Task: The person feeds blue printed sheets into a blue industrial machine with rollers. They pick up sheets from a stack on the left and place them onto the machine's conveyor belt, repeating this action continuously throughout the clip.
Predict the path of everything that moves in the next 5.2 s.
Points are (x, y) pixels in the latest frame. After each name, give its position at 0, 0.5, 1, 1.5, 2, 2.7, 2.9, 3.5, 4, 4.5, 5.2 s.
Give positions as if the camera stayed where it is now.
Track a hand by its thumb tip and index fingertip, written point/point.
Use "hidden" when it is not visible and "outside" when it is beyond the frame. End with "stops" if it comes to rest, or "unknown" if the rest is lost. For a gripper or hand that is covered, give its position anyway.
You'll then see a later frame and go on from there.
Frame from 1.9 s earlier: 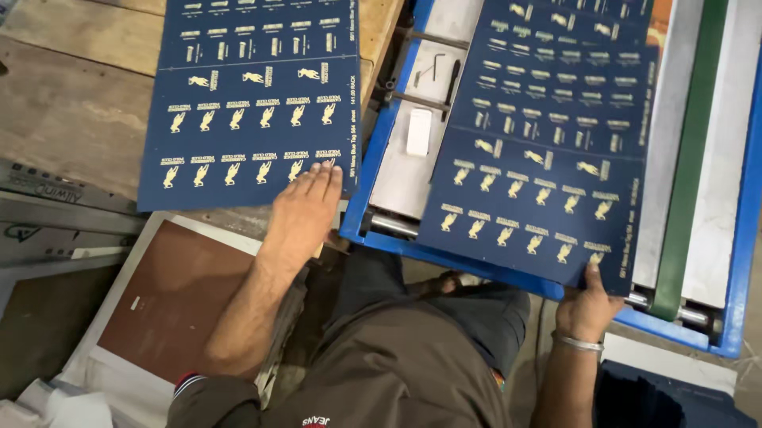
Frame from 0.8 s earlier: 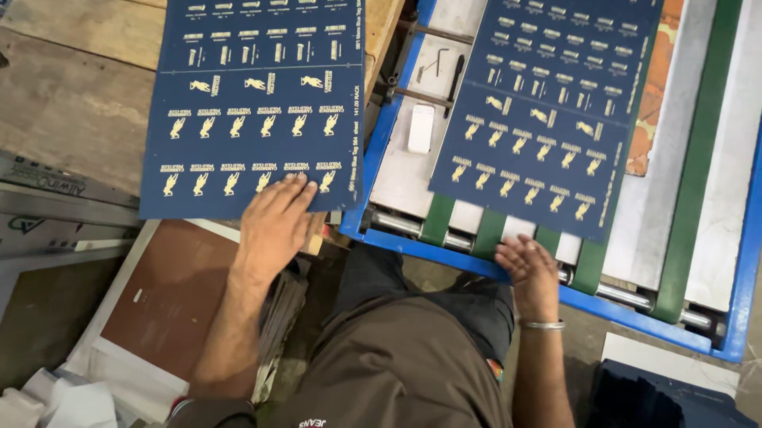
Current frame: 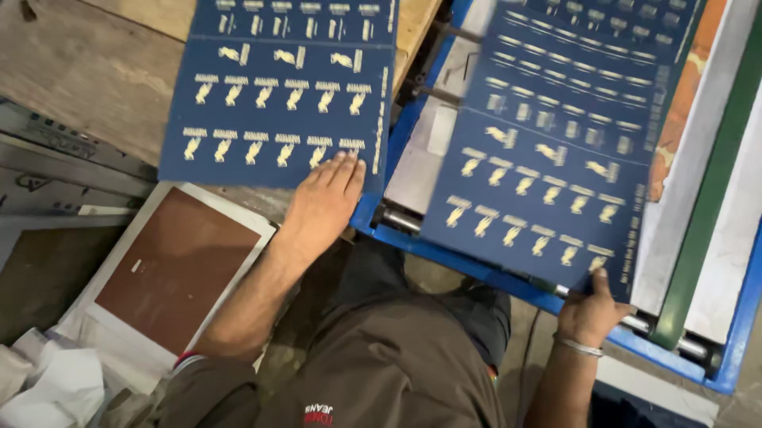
blue printed sheet: (554, 143) (537, 205) (570, 157) (616, 46) (616, 46) (616, 46) (616, 46) hidden hidden hidden hidden
blue printed sheet: (286, 50) (300, 58) (312, 59) (350, 82) (532, 140) (556, 194) (570, 175) (648, 93) stops
blue printed sheet: hidden hidden hidden (209, 81) (209, 81) (298, 55) (299, 56) (303, 58) (477, 111) (575, 187) (571, 157)
left hand: (356, 194)/(359, 161) (350, 202)/(359, 174) (352, 211)/(358, 176) (388, 219)/(395, 203) (367, 198)/(362, 161) (350, 193)/(358, 170) (348, 196)/(358, 173) (313, 175)/(321, 147) (417, 238)/(411, 196) (348, 191)/(358, 164) (351, 195)/(355, 166)
right hand: (602, 272)/(622, 272) (566, 328)/(582, 321) (601, 272)/(607, 268) (478, 253)/(467, 231) (593, 265)/(610, 252) (581, 327)/(596, 316) (593, 301)/(605, 293) (523, 256)/(512, 243) (533, 249)/(549, 233) (604, 310)/(618, 304) (601, 274)/(608, 267)

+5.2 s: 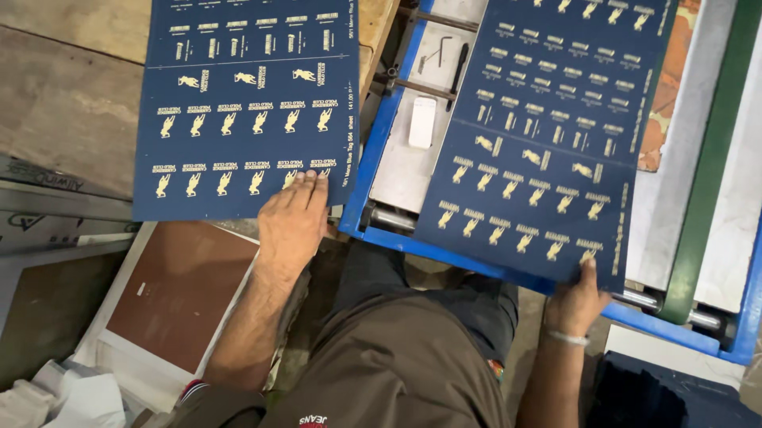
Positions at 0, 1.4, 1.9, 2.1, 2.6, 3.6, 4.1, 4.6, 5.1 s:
blue printed sheet: (539, 145) (567, 17) (567, 17) (567, 17) hidden hidden hidden hidden hidden
blue printed sheet: (250, 69) (539, 159) (522, 169) (529, 146) (554, 9) (554, 9) (554, 9) (554, 9) hidden
blue printed sheet: hidden (248, 62) (247, 68) (247, 70) (260, 80) (533, 173) (522, 161) (531, 13) (531, 13)
blue printed sheet: hidden hidden hidden hidden (143, 136) (143, 136) (240, 58) (234, 64) (352, 104)
left hand: (322, 206)/(322, 177) (318, 201)/(324, 165) (329, 215)/(325, 186) (332, 217)/(328, 185) (329, 202)/(334, 186) (326, 199)/(330, 177) (319, 197)/(314, 166) (292, 180)/(296, 156) (420, 262)/(415, 219)
right hand: (587, 258)/(594, 249) (611, 277)/(616, 269) (579, 292)/(586, 283) (588, 263)/(594, 254) (481, 245)/(469, 229) (587, 297)/(597, 288) (578, 282)/(590, 272) (520, 248)/(509, 238) (477, 227)/(479, 207)

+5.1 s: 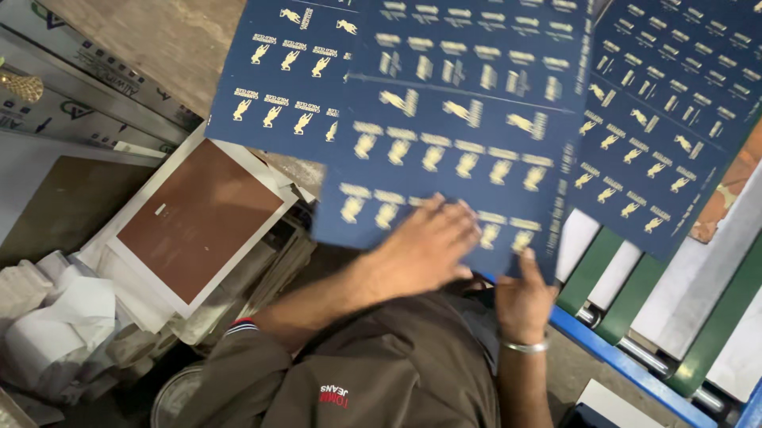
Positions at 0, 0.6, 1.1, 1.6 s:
blue printed sheet: (462, 101) (607, 207) (590, 210) (614, 154)
blue printed sheet: (292, 53) (292, 53) (366, 41) (349, 41)
left hand: (467, 273)/(475, 230) (392, 177)/(400, 159) (396, 185)/(404, 164) (392, 190)/(401, 162)
right hand: (525, 254)/(532, 235) (630, 343)/(639, 338) (609, 350)/(621, 340) (634, 285)/(618, 271)

